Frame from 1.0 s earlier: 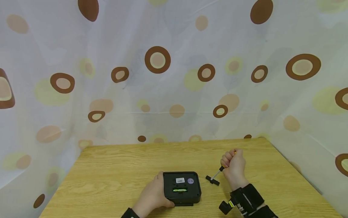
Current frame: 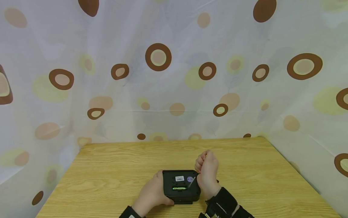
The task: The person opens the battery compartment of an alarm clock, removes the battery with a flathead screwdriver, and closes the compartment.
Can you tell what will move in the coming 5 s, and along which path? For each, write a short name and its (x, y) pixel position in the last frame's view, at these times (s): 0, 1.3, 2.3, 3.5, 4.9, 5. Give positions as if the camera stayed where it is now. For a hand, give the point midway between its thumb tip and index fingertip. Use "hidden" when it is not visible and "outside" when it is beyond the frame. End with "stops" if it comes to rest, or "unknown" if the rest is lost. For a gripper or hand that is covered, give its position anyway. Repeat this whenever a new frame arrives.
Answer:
yellow-handled flathead screwdriver: (197, 174) hidden (190, 177) (193, 175) stops
right hand: (210, 153) (184, 163) (200, 158) (205, 159) stops

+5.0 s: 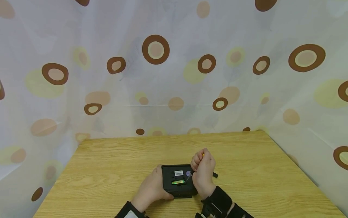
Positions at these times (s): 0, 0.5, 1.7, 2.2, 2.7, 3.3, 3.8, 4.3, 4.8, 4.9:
yellow-handled flathead screwdriver: (194, 170) (194, 170) (192, 170) (189, 170) (184, 171) (181, 175) (181, 174) (183, 170) (195, 160) (198, 158)
right hand: (206, 152) (206, 152) (205, 151) (202, 150) (198, 152) (194, 154) (194, 154) (197, 150) (209, 142) (212, 141)

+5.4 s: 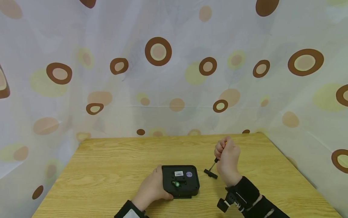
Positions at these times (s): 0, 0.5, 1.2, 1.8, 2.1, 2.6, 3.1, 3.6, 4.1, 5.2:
yellow-handled flathead screwdriver: (217, 158) (228, 161) (232, 169) (231, 175) (230, 175) (227, 176) (229, 181) (227, 182) (228, 182) (223, 181)
right hand: (228, 141) (236, 143) (234, 149) (227, 153) (228, 156) (223, 158) (222, 166) (223, 167) (225, 168) (223, 160)

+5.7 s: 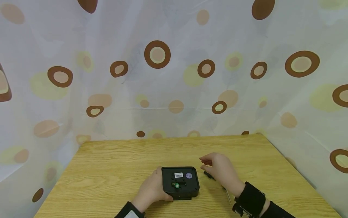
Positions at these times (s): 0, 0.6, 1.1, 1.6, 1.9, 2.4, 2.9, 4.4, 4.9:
green battery: (176, 185) (176, 185) (176, 185) (176, 185) (175, 186) (174, 186) (174, 184) (192, 165) (208, 161)
right hand: (204, 162) (189, 170) (182, 178) (177, 183) (176, 184) (176, 184) (176, 182) (193, 164) (208, 159)

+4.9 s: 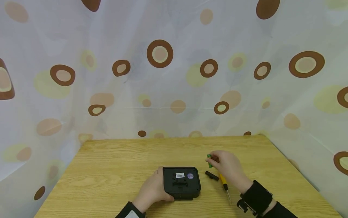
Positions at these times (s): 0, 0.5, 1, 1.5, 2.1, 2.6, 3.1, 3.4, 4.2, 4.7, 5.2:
green battery: (210, 161) (224, 161) (235, 167) (237, 176) stops
right hand: (210, 159) (224, 160) (235, 167) (238, 173) (236, 172) (236, 172) (236, 171) (236, 171) (236, 168) (225, 164) (214, 172)

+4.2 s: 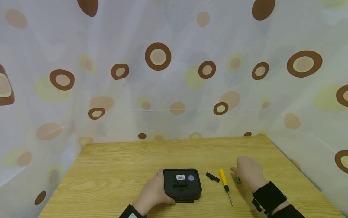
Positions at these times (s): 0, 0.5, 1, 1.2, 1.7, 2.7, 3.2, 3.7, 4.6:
black battery compartment cover: (213, 177) (213, 177) (213, 177) (210, 176) (210, 176) (210, 175) (209, 174) (206, 170) (185, 176)
right hand: (237, 169) (225, 165) (215, 174) (214, 175) (214, 175) (215, 173) (214, 172) (215, 170) (193, 176)

